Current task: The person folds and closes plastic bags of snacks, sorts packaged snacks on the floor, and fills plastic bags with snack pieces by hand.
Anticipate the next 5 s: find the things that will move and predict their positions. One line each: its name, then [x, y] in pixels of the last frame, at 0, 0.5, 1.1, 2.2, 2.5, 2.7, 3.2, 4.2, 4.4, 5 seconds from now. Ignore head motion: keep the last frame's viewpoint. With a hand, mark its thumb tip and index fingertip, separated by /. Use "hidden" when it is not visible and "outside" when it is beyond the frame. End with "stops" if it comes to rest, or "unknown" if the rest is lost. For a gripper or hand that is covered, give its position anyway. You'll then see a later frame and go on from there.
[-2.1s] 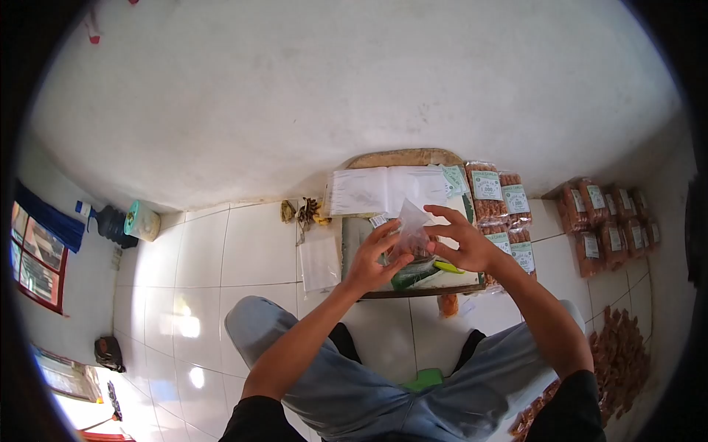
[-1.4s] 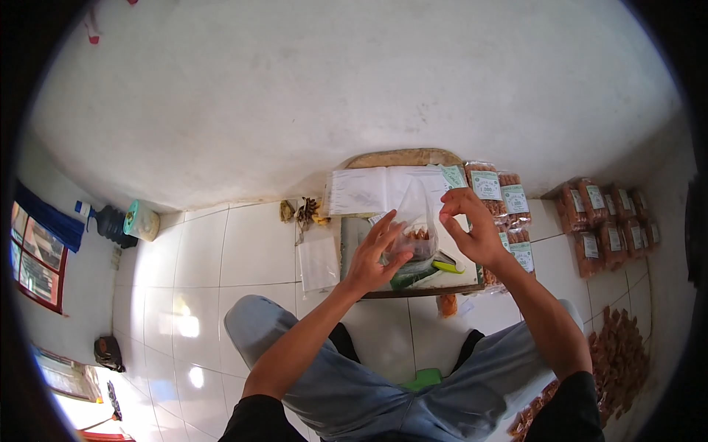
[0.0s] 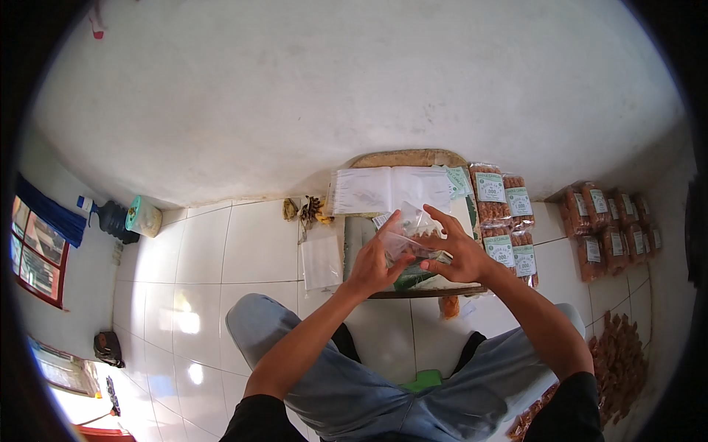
left hand: [413, 258]/[395, 218] [411, 253]/[407, 233] [415, 259]/[412, 230] [423, 272]/[415, 229] [414, 264]/[413, 232] [414, 262]/[419, 242] [417, 254]/[416, 238] [418, 257]/[407, 230] [418, 259]/[408, 236] [416, 259]/[411, 229]
right hand: [424, 268]/[417, 243] [425, 247]/[420, 230] [415, 243]/[419, 203] [440, 275]/[427, 251] [429, 269]/[420, 249] [427, 264]/[421, 249] [436, 236]/[433, 209] [427, 248]/[428, 206] [435, 242]/[442, 192] [475, 226]/[465, 225]

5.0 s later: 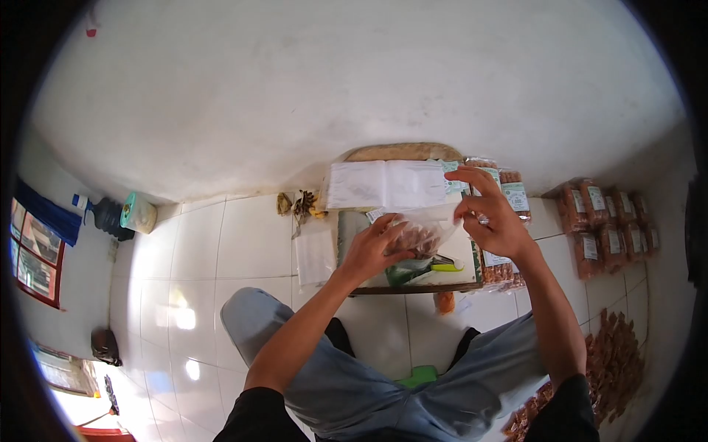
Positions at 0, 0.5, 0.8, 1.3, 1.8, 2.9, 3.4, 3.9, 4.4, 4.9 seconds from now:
left hand: [411, 254]/[405, 223] [412, 257]/[413, 224] [413, 259]/[417, 229] [409, 255]/[412, 223] [408, 252]/[413, 225] [400, 253]/[422, 229] [401, 245]/[421, 223] [401, 245]/[418, 222] [404, 245]/[425, 223] [418, 240]/[419, 225]
right hand: [470, 220]/[461, 220] [432, 242]/[446, 238] [431, 188]/[436, 180] [426, 211]/[421, 209] [430, 240]/[436, 231] [436, 209]/[429, 197] [440, 242]/[434, 218] [451, 212]/[445, 203] [451, 237]/[443, 220] [446, 215]/[443, 201]

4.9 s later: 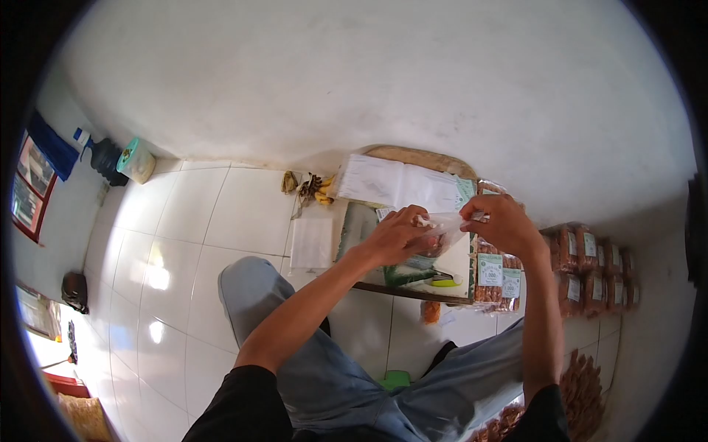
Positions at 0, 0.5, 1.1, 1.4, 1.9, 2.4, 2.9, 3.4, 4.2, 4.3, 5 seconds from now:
left hand: [431, 247]/[433, 233] [433, 246]/[424, 239] [415, 242]/[415, 225] [415, 235]/[415, 233] [419, 227]/[425, 226] [414, 218]/[420, 223] stops
right hand: [468, 229]/[467, 215] [438, 244]/[441, 233] [439, 242]/[440, 233] [440, 241]/[440, 231] [438, 239]/[437, 231] [444, 230]/[440, 222] [455, 217]/[446, 211] [447, 229]/[447, 223] [452, 227]/[445, 225] [453, 224]/[444, 223] [452, 219]/[441, 219]

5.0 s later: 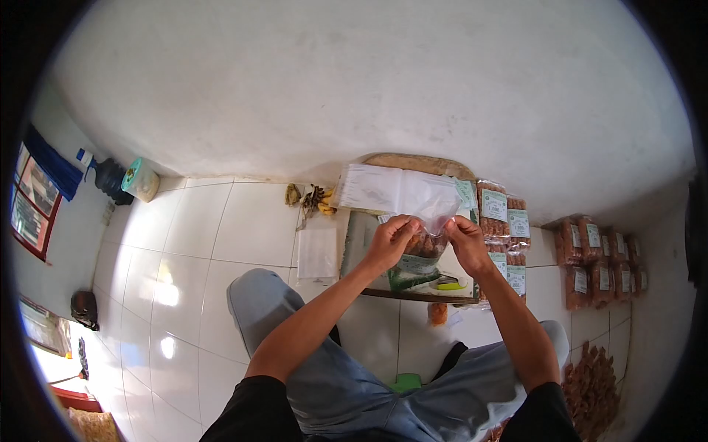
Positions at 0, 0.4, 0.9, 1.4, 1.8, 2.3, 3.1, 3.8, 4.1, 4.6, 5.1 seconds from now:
left hand: [416, 223]/[420, 227] [420, 231]/[422, 232] [416, 224]/[420, 224] [417, 219]/[420, 214] [418, 222]/[424, 225] [413, 218]/[414, 220] [414, 229]/[415, 219] [410, 227]/[405, 224] [416, 243]/[416, 227] [418, 241]/[414, 234] [417, 239]/[414, 233]
right hand: [450, 220]/[439, 221] [441, 220]/[435, 218] [433, 234]/[435, 223] [435, 232]/[431, 228] [432, 232]/[432, 222] [430, 236]/[429, 231] [432, 233]/[433, 232] [431, 236]/[432, 232] [431, 236]/[430, 233] [427, 238]/[426, 236] [437, 220]/[431, 212]

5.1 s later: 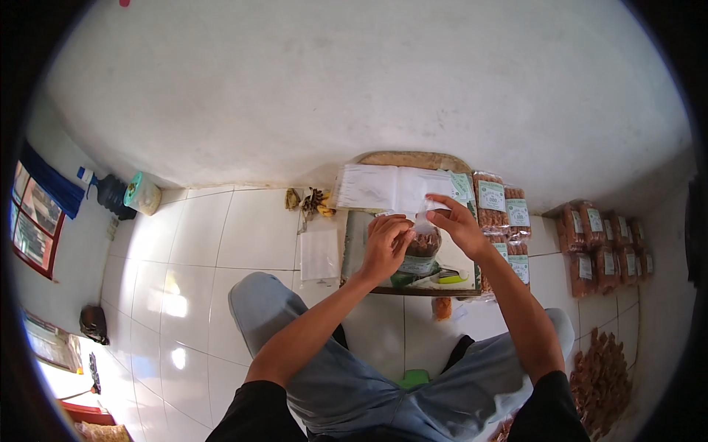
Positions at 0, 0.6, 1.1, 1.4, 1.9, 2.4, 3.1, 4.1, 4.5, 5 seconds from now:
clear plastic bag of brown snack sticks with a label: [421, 243] [420, 240] [416, 243] [416, 243] [416, 245] [418, 242] [417, 241] [413, 241] [410, 244] [407, 245]
left hand: [412, 234]/[409, 228] [410, 228]/[407, 223] [409, 229]/[407, 224] [409, 230]/[409, 222] [408, 233]/[406, 225] [409, 231]/[406, 226] [408, 229]/[404, 225] [406, 229]/[403, 223] [407, 229]/[402, 216] [406, 226]/[389, 207]
right hand: [431, 214]/[425, 206] [434, 204]/[439, 204] [422, 227]/[419, 223] [419, 229]/[415, 227] [421, 232]/[417, 226] [427, 217]/[426, 180] [434, 216]/[427, 200] [422, 218]/[428, 216] [415, 230]/[415, 223] [419, 226]/[415, 221]

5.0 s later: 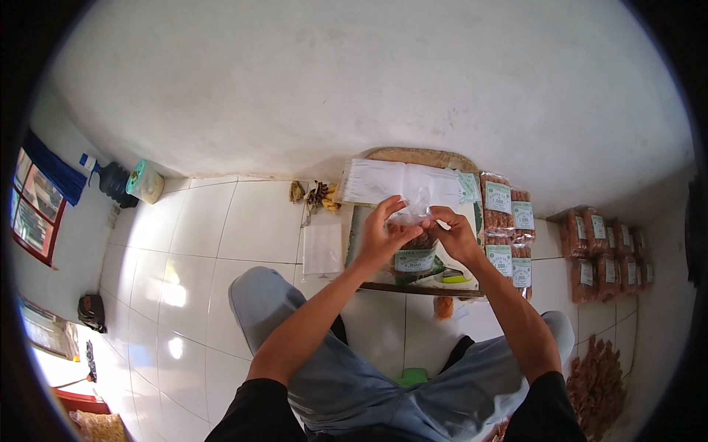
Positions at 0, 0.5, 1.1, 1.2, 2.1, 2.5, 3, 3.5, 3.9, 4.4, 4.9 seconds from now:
clear plastic bag of brown snack sticks with a label: [415, 243] [413, 240] [413, 241] [413, 242] [417, 244] [418, 245] [417, 217] [415, 232] stops
left hand: [415, 224]/[398, 204] [412, 206]/[407, 188] [413, 198]/[412, 186] [413, 201]/[410, 191] [415, 227]/[414, 218] [415, 228]/[415, 218] [409, 206]/[411, 199] [410, 234]/[409, 230] [409, 244]/[417, 237] [410, 242]/[417, 231] [407, 240]/[411, 235]
right hand: [427, 224]/[423, 219] [423, 223]/[420, 216] [422, 225]/[419, 220] [422, 225]/[418, 221] [424, 228]/[425, 220] [429, 230]/[424, 222] [433, 210]/[428, 203] [431, 235]/[429, 227] [424, 234]/[424, 231] [425, 233]/[423, 235] [427, 246]/[426, 233]

